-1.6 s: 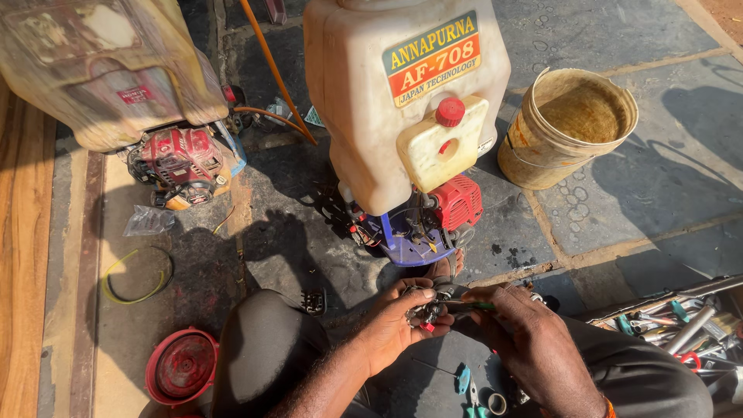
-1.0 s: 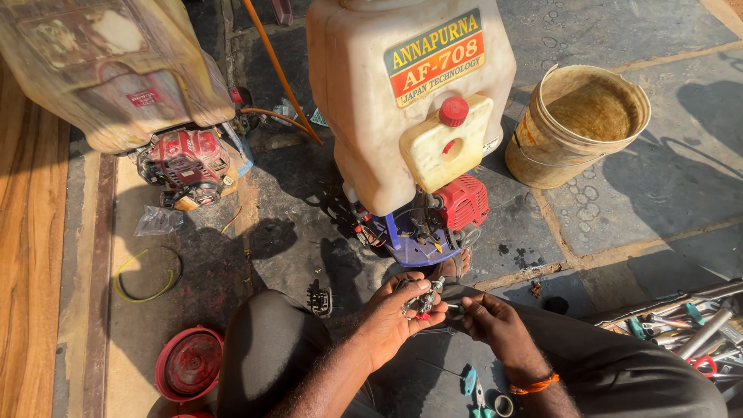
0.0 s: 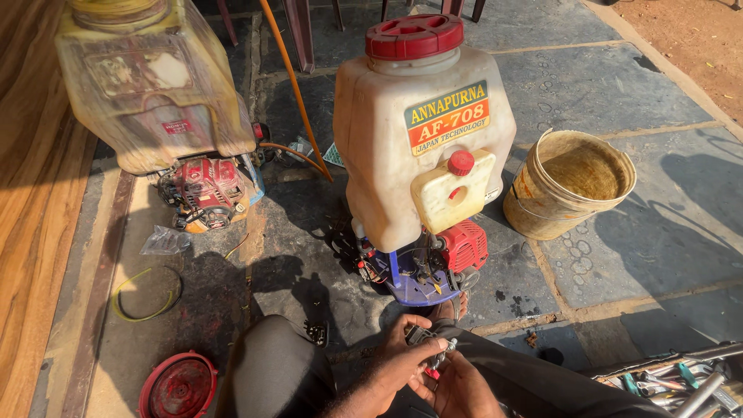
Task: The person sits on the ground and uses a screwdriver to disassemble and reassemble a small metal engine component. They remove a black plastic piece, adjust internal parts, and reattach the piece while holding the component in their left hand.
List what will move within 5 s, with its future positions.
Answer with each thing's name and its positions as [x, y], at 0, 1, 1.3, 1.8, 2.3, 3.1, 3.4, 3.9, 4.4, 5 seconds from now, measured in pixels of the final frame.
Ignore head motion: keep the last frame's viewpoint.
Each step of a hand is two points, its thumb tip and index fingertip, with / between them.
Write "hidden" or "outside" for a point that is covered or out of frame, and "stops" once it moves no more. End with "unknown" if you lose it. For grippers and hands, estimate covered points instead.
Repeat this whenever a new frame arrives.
small metal carburetor body: [425, 346] [407, 321] [410, 321] [408, 319] [432, 341] [439, 351] [439, 350] [433, 345] [426, 335] [408, 316]
black plastic piece with red tip: [440, 358] [417, 317] [417, 318] [416, 318] [443, 346] [448, 352] [448, 351] [441, 346] [436, 337] [419, 317]
left hand: [443, 344]/[428, 326] [404, 303]/[412, 309] [401, 303]/[412, 311] [403, 302]/[416, 312] [436, 326]/[442, 324] [443, 322]/[450, 330] [445, 322]/[451, 328] [438, 318]/[439, 333] [424, 312]/[434, 329] [402, 297]/[412, 307]
right hand: [446, 339]/[418, 341] [458, 351]/[459, 346] [419, 350]/[416, 339] [406, 345]/[408, 335] [457, 338]/[450, 321] [463, 353]/[460, 334] [466, 359]/[461, 341] [483, 343]/[467, 337] [457, 344]/[442, 344] [394, 374]/[395, 372]

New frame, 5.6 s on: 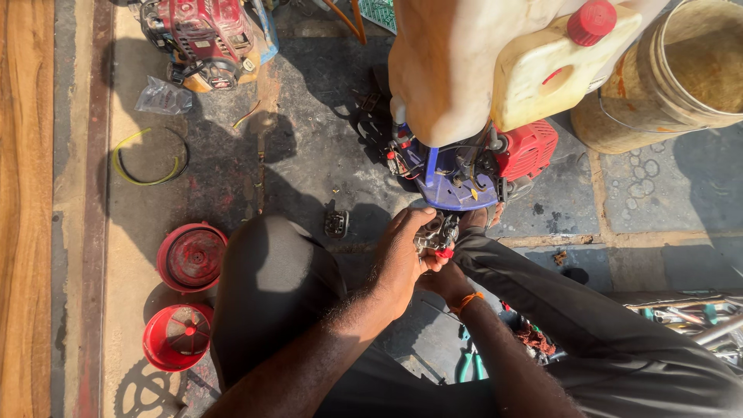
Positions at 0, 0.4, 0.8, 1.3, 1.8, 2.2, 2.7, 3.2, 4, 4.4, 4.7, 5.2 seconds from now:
small metal carburetor body: [433, 233] [481, 269] [474, 267] [432, 235] [402, 191] [405, 186] [434, 226] [465, 284] [452, 292] [446, 289] [444, 297] [452, 308]
black plastic piece with red tip: [447, 236] [499, 284] [493, 281] [448, 236] [420, 190] [421, 186] [455, 228] [483, 289] [470, 304] [463, 301] [458, 313] [462, 318]
left hand: [427, 214]/[436, 223] [491, 267]/[481, 253] [485, 267]/[477, 252] [426, 217]/[427, 224] [395, 172]/[400, 183] [399, 168]/[401, 178] [437, 217]/[436, 213] [473, 257]/[466, 274] [453, 255]/[451, 275] [446, 254]/[448, 277] [453, 263]/[454, 287] [460, 281]/[457, 304]
right hand: [395, 279]/[398, 256] [474, 250]/[430, 239] [450, 244]/[428, 246] [399, 290]/[405, 284] [365, 271]/[369, 266] [368, 270]/[370, 264] [461, 218]/[448, 223] [475, 311]/[475, 274] [444, 330]/[476, 294] [441, 331]/[476, 291] [446, 351]/[474, 294] [445, 342]/[482, 319]

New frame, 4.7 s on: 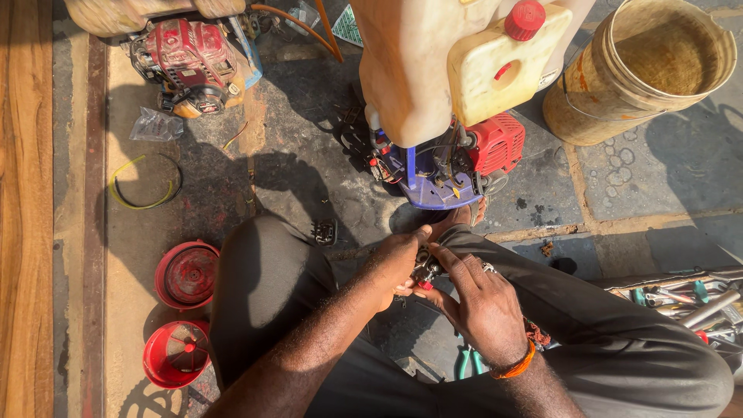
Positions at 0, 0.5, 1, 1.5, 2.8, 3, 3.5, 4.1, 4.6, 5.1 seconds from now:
small metal carburetor body: [421, 262] [430, 272] [431, 260] [437, 250] [429, 254] [429, 255] [430, 258] [429, 257] [430, 259] [425, 255]
black plastic piece with red tip: [431, 271] [437, 277] [440, 268] [443, 262] [475, 271] [474, 276] [474, 286] [470, 277] [466, 276] [473, 275]
left hand: [426, 230]/[431, 253] [435, 246]/[435, 268] [428, 227]/[434, 251] [438, 216]/[429, 231] [436, 222]/[441, 244] [435, 224]/[440, 244] [437, 227]/[441, 246] [436, 229]/[442, 247] [436, 231]/[441, 249] [427, 231]/[432, 246]
right hand: [417, 300]/[436, 244] [419, 297]/[452, 272] [418, 288]/[446, 257] [453, 263]/[436, 250] [489, 278]/[462, 252] [488, 285]/[460, 255] [485, 295]/[460, 264] [483, 282]/[452, 263] [483, 278]/[453, 264] [499, 270]/[472, 270]

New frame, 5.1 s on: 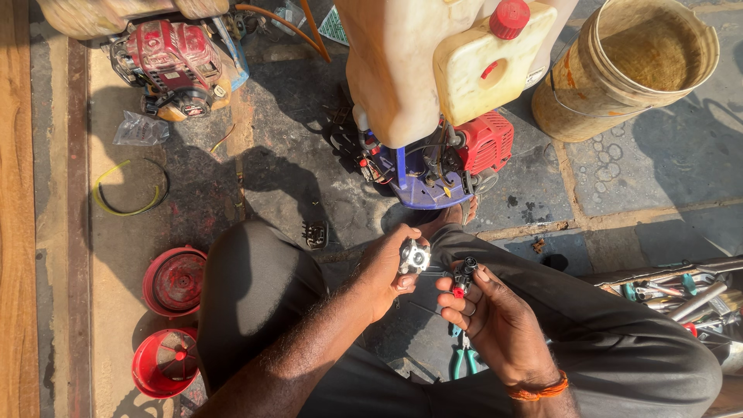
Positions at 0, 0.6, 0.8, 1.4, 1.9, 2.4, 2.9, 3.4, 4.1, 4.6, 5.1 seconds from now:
small metal carburetor body: [414, 258] [413, 257] [415, 254] [347, 208] hidden hidden hidden [275, 159] [412, 228] [413, 236] [413, 235]
black plastic piece with red tip: [463, 276] [467, 278] [489, 282] [581, 283] [569, 271] [557, 291] [531, 277] [499, 260] [474, 257] [475, 283] [466, 269]
left hand: [416, 233]/[421, 248] [414, 233]/[418, 248] [414, 230]/[419, 247] [335, 202]/[344, 192] [265, 284]/[277, 290] unknown
right hand: [488, 271]/[462, 272] [487, 278]/[464, 271] [515, 286]/[490, 266] [594, 314]/[594, 275] [564, 259]/[561, 258] [544, 291]/[551, 283] [516, 278]/[534, 269] [499, 252]/[502, 246] [481, 262]/[472, 242] [489, 288]/[464, 263] [498, 268]/[462, 250]

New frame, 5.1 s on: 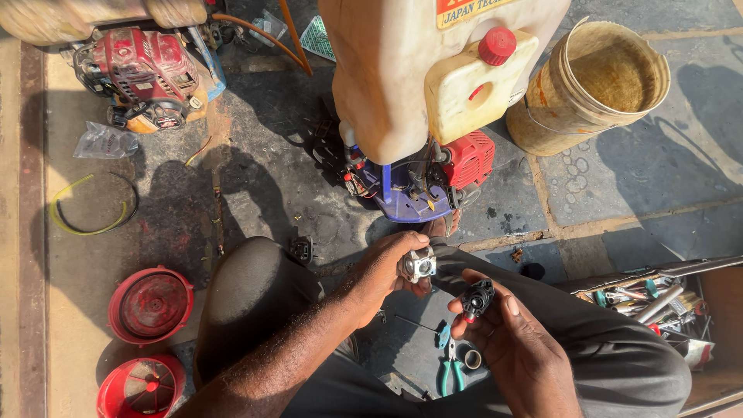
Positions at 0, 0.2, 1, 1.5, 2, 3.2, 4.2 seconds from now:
small metal carburetor body: [420, 265] [425, 266] [441, 272] [447, 279] [446, 282] [452, 279] [436, 287]
black plastic piece with red tip: [476, 300] [471, 294] [468, 279] [465, 284] [465, 288] [476, 293] [452, 298]
left hand: [419, 237]/[428, 256] [426, 238]/[434, 257] [448, 249]/[448, 260] [456, 262]/[446, 276] [457, 267]/[445, 282] [467, 274]/[449, 272] [454, 257]/[457, 276]
right hand: [511, 300]/[470, 279] [492, 303]/[471, 279] [470, 294]/[476, 275] [469, 292]/[469, 278] [462, 302]/[468, 282] [478, 301]/[474, 286] [472, 313]/[482, 270]

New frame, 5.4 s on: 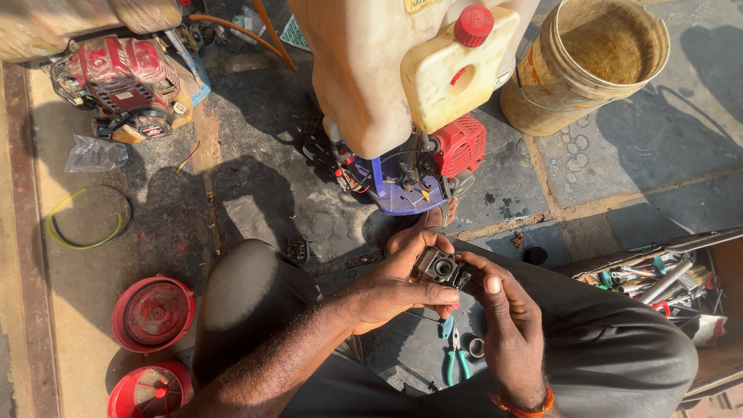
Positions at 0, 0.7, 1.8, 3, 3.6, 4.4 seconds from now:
small metal carburetor body: [439, 267] [438, 270] [435, 270] [443, 274] [446, 277] [445, 305]
black plastic piece with red tip: [461, 278] [459, 279] [457, 280] [464, 290] [464, 292] [458, 310]
left hand: [451, 294]/[451, 245] [448, 298]/[451, 253] [450, 297]/[451, 255] [450, 299]/[461, 233] [451, 292]/[462, 263] [442, 269]/[463, 281]
right hand: [491, 277]/[467, 258] [472, 281]/[450, 257] [468, 282]/[462, 258] [483, 283]/[463, 268] [476, 304]/[466, 273] [442, 345]/[470, 282]

